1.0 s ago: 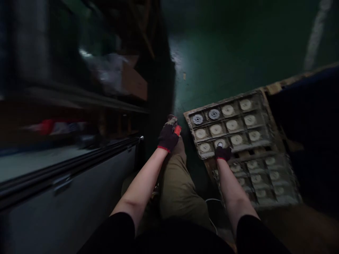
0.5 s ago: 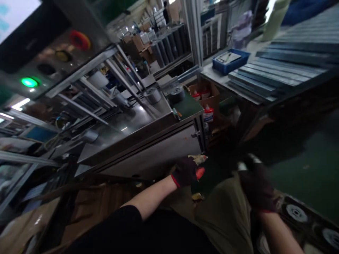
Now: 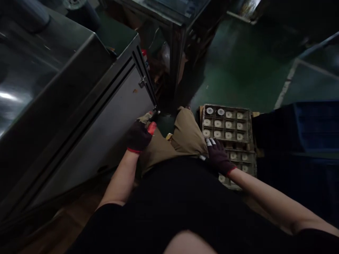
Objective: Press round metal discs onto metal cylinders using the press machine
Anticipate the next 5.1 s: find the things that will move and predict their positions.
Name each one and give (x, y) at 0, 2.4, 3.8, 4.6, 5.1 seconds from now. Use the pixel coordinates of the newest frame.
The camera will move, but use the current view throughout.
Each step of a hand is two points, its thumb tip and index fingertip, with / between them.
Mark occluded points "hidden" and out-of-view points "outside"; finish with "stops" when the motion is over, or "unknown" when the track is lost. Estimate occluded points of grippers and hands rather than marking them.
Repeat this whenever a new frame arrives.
silver metal cylinder: (29, 13) (219, 122) (224, 113) hidden hidden
silver metal cylinder: hidden (205, 101) (212, 112) hidden hidden
left hand: (154, 125)/(154, 117) (207, 102)/(199, 101) (180, 98)/(186, 93) outside unknown
right hand: (200, 157)/(203, 141) (215, 122)/(221, 124) (207, 105)/(204, 106) (89, 39)/(88, 21) (80, 34)/(93, 6)

